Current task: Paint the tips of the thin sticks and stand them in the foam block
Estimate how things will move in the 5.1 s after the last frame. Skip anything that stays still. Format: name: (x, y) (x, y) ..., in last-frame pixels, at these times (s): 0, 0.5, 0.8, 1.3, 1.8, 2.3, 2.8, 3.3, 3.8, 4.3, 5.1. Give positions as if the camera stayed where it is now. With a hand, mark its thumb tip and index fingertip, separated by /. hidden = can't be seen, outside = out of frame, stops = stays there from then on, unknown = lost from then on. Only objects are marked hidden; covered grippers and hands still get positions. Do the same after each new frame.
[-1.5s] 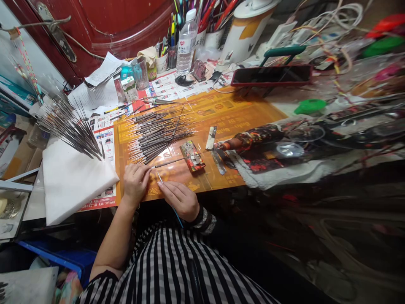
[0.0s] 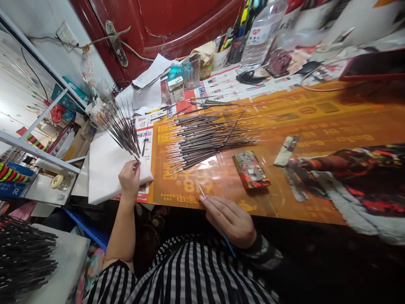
thin blue-handled paintbrush: (217, 221) (217, 221) (217, 219) (221, 219) (297, 206) (292, 182) (329, 205) (325, 204) (323, 204) (329, 211) (267, 207)
left hand: (139, 164)/(140, 163) (134, 160)/(136, 161) (136, 160)/(137, 162) (180, 165)/(178, 167) (178, 168)/(180, 165) (181, 167)/(185, 163) (182, 167)/(187, 163) (183, 168)/(187, 164) (183, 168)/(187, 164) (184, 168)/(187, 165) (184, 169)/(188, 167)
right hand: (207, 208)/(203, 200) (207, 209)/(199, 200) (208, 208)/(202, 199) (211, 207)/(206, 198) (272, 197)/(280, 181) (282, 178)/(293, 154) (304, 190)/(310, 170) (304, 195)/(312, 177) (303, 194)/(307, 176) (302, 197)/(314, 181) (252, 195)/(262, 182)

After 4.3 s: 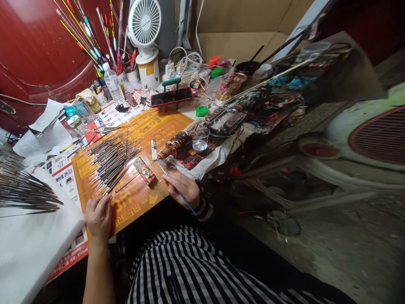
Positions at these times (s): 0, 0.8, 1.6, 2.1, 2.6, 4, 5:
thin blue-handled paintbrush: (177, 189) (159, 203) (159, 204) (160, 204) (148, 225) (139, 227) (140, 228)
right hand: (169, 186)/(163, 177) (153, 197)/(147, 189) (153, 198)/(146, 191) (153, 198)/(146, 190) (141, 216)/(130, 210) (135, 220)/(123, 215) (135, 221)/(123, 217)

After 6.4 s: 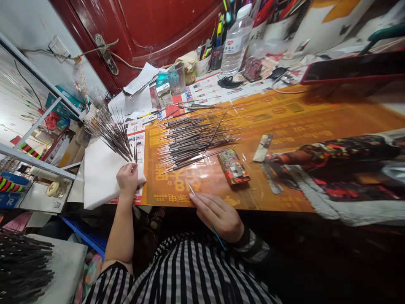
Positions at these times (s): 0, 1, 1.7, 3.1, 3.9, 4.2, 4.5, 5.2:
thin blue-handled paintbrush: (207, 217) (267, 214) (274, 184) (297, 195) (294, 203) (255, 203) (250, 202) (250, 200)
thin dark stick: hidden hidden (189, 164) (196, 163) stops
left hand: (135, 165)/(136, 168) (158, 165)/(159, 164) (166, 168)/(169, 167) (173, 169)/(177, 165) stops
right hand: (198, 205)/(192, 197) (249, 200)/(248, 185) (264, 180)/(269, 161) (278, 187)/(282, 171) (271, 192)/(272, 176) (241, 195)/(242, 181) (238, 192)/(238, 178) (237, 190)/(238, 177)

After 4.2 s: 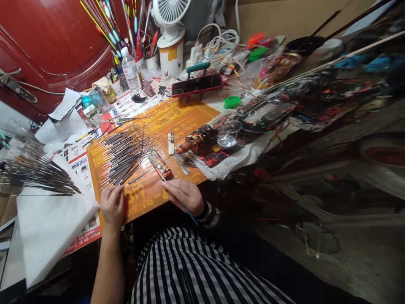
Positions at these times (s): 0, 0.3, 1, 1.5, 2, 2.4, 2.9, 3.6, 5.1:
thin blue-handled paintbrush: (177, 198) (175, 197) (174, 196) (174, 196) (174, 196) (172, 206) (152, 218) stops
right hand: (170, 193)/(163, 184) (168, 191)/(161, 182) (167, 190)/(160, 182) (167, 191)/(160, 183) (166, 191)/(159, 183) (162, 198)/(156, 190) (147, 210)/(136, 205) stops

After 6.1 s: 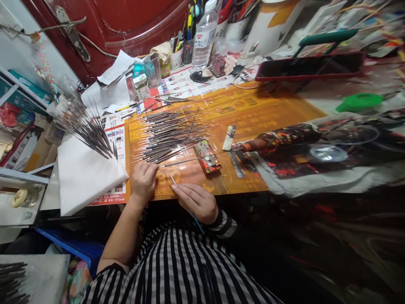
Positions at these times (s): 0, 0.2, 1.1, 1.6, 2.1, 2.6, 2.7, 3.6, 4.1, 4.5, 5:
thin blue-handled paintbrush: (187, 205) (189, 209) (189, 208) (191, 207) (238, 194) (250, 180) (250, 179) (247, 173) (260, 180) (256, 180) (230, 192)
thin dark stick: (177, 163) (167, 158) hidden hidden hidden hidden hidden hidden hidden hidden hidden
thin dark stick: hidden hidden hidden hidden hidden (150, 160) (166, 159) (177, 156) stops
left hand: (156, 169)/(160, 167) (144, 173)/(146, 169) (113, 166)/(115, 167) (149, 166)/(148, 167) (142, 161)/(143, 158) (132, 170)/(133, 165) (143, 168)/(145, 164) (157, 164)/(160, 160) stops
right hand: (180, 196)/(174, 188) (180, 199)/(175, 191) (180, 198)/(175, 191) (182, 197)/(177, 190) (220, 185)/(224, 173) (239, 174)/(244, 160) (237, 172)/(242, 157) (238, 166)/(243, 148) (245, 173)/(251, 158) (243, 173)/(244, 158) (217, 183)/(220, 171)

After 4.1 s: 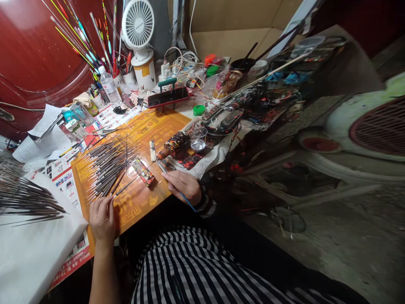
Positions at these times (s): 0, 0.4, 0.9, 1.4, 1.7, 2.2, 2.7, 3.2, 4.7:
thin blue-handled paintbrush: (176, 187) (176, 187) (164, 205) (161, 204) (160, 203) (160, 205) (160, 204) (160, 205) (143, 230)
right hand: (169, 183)/(163, 174) (169, 183)/(161, 174) (157, 200)/(149, 192) (154, 199)/(146, 191) (153, 198)/(145, 191) (154, 199)/(145, 193) (153, 200)/(145, 192) (153, 199)/(144, 193) (137, 222)/(126, 217)

